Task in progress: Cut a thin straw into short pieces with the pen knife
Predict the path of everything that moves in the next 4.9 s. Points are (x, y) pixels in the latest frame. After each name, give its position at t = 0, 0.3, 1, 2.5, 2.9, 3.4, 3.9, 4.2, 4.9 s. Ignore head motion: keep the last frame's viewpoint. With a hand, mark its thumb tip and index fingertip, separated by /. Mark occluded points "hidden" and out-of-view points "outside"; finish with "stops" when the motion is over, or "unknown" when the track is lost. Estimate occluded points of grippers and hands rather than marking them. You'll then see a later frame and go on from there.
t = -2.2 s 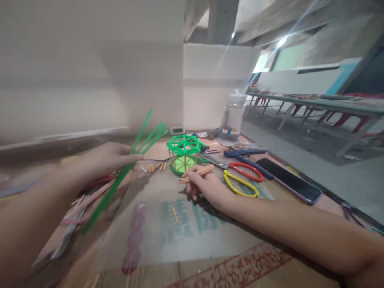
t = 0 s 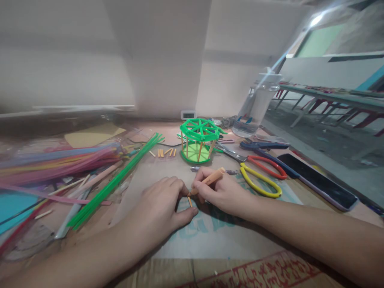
orange pen-shaped tool: (208, 181) (237, 150) (208, 179) stops
right hand: (191, 187)/(198, 190) (211, 153)/(216, 164) (191, 183)/(197, 188) (193, 185)/(200, 189) (192, 185)/(197, 189) (192, 187)/(200, 191) stops

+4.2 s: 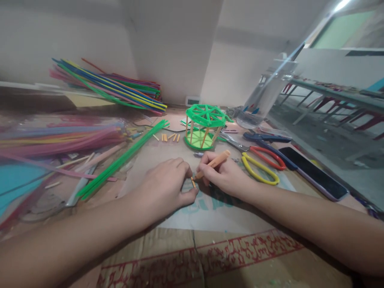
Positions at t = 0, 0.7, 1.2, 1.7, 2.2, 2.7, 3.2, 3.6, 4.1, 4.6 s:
orange pen-shaped tool: (213, 164) (213, 164) (215, 165) (213, 167) (230, 152) (217, 161) (213, 167) stops
left hand: (191, 188)/(186, 183) (192, 189)/(186, 184) (191, 183)/(188, 180) (194, 179)/(191, 182) (189, 174)/(191, 176) (190, 187)/(186, 181) (189, 187)/(185, 183) (191, 173)/(187, 178) stops
right hand: (197, 169)/(204, 173) (197, 169)/(203, 174) (199, 170)/(205, 174) (197, 177)/(204, 179) (215, 148)/(210, 152) (200, 163)/(204, 167) (195, 174)/(202, 176) stops

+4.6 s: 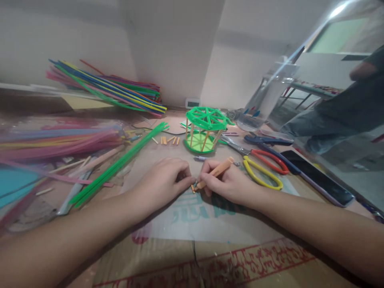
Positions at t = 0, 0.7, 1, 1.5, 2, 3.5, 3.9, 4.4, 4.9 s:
orange pen-shaped tool: (215, 173) (216, 173) (217, 173) (216, 174) (215, 173) (224, 163) (214, 166) stops
left hand: (193, 178)/(186, 183) (194, 178)/(187, 183) (194, 178)/(185, 184) (193, 179)/(187, 183) (193, 177)/(187, 182) (190, 191)/(186, 181) stops
right hand: (196, 180)/(205, 181) (199, 180)/(206, 182) (200, 178)/(205, 182) (198, 178)/(205, 182) (198, 178)/(205, 181) (205, 163)/(207, 166) (195, 170)/(202, 173) (195, 173)/(202, 174) (196, 174)/(202, 175)

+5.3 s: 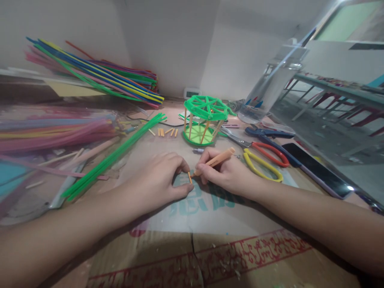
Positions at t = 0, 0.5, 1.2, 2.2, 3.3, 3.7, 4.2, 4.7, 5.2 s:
orange pen-shaped tool: (214, 162) (213, 160) (212, 160) (211, 161) (211, 162) (213, 167) (213, 166) (213, 170) (213, 171)
left hand: (191, 184)/(185, 175) (186, 185)/(182, 176) (184, 185)/(183, 176) (186, 184)/(182, 177) (187, 185)/(182, 177) (187, 179)/(181, 179) (187, 174)/(181, 178) stops
right hand: (195, 171)/(202, 171) (193, 166)/(200, 167) (190, 166)/(199, 167) (189, 167)/(197, 167) (191, 171)/(199, 171) (190, 184)/(201, 177) (192, 180)/(201, 177) (188, 184)/(201, 179) (190, 187)/(199, 181)

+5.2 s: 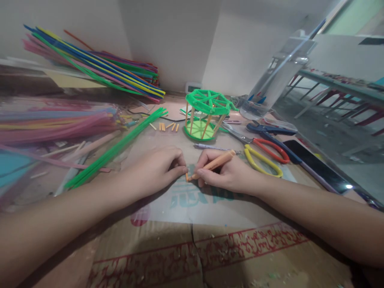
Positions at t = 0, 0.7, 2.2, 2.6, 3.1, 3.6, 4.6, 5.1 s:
orange pen-shaped tool: (214, 165) (213, 165) (215, 155) (211, 156) (216, 153) (217, 157) (217, 159) (223, 154)
left hand: (186, 169)/(181, 172) (186, 169)/(180, 172) (186, 182)/(183, 170) (187, 179)/(181, 170) (187, 179)/(185, 171) (189, 179)/(185, 172) (190, 185)/(177, 177) (194, 182)/(181, 170)
right hand: (190, 180)/(200, 174) (189, 180)/(200, 174) (194, 163)/(201, 163) (193, 163)/(197, 163) (198, 155)/(204, 157) (200, 159)/(196, 163) (201, 162)/(196, 163) (208, 154)/(202, 155)

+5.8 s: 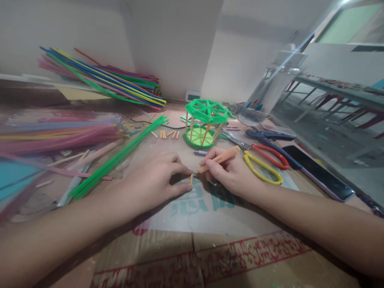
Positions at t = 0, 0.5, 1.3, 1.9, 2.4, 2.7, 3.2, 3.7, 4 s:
short orange stick: (191, 180) (190, 180) (172, 145) stops
left hand: (191, 185)/(191, 177) (190, 186)/(188, 179) (169, 149)/(171, 144) (159, 141)/(153, 136) (154, 138)/(154, 133) (155, 138)/(156, 133) (150, 136)/(158, 135) (156, 139)/(150, 143) (153, 143)/(154, 140)

